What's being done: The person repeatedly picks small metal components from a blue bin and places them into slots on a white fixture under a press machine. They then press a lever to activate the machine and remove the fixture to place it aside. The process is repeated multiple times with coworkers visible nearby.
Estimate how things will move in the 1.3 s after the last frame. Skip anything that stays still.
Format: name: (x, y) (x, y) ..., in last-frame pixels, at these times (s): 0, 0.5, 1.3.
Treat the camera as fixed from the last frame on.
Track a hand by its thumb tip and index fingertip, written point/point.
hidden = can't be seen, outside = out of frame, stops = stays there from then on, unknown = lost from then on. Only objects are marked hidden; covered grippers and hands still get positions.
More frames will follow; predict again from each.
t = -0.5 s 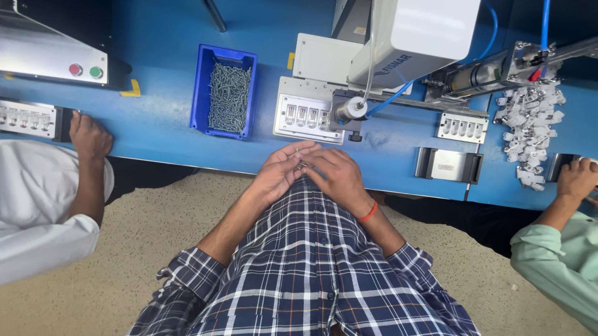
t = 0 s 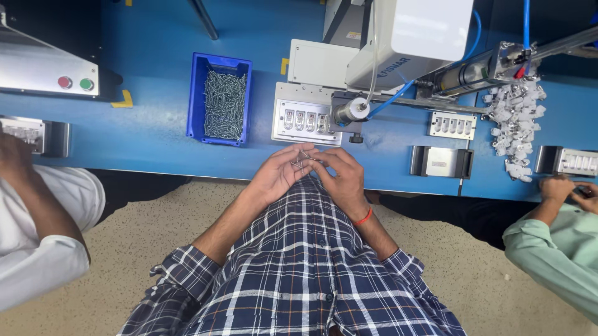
small bunch of metal screws: (302, 161) (303, 165) (295, 173)
left hand: (297, 150)/(311, 145) (301, 154)/(310, 153) (296, 162)/(299, 166)
right hand: (311, 163)/(314, 155) (315, 164)/(314, 155) (304, 176)/(306, 169)

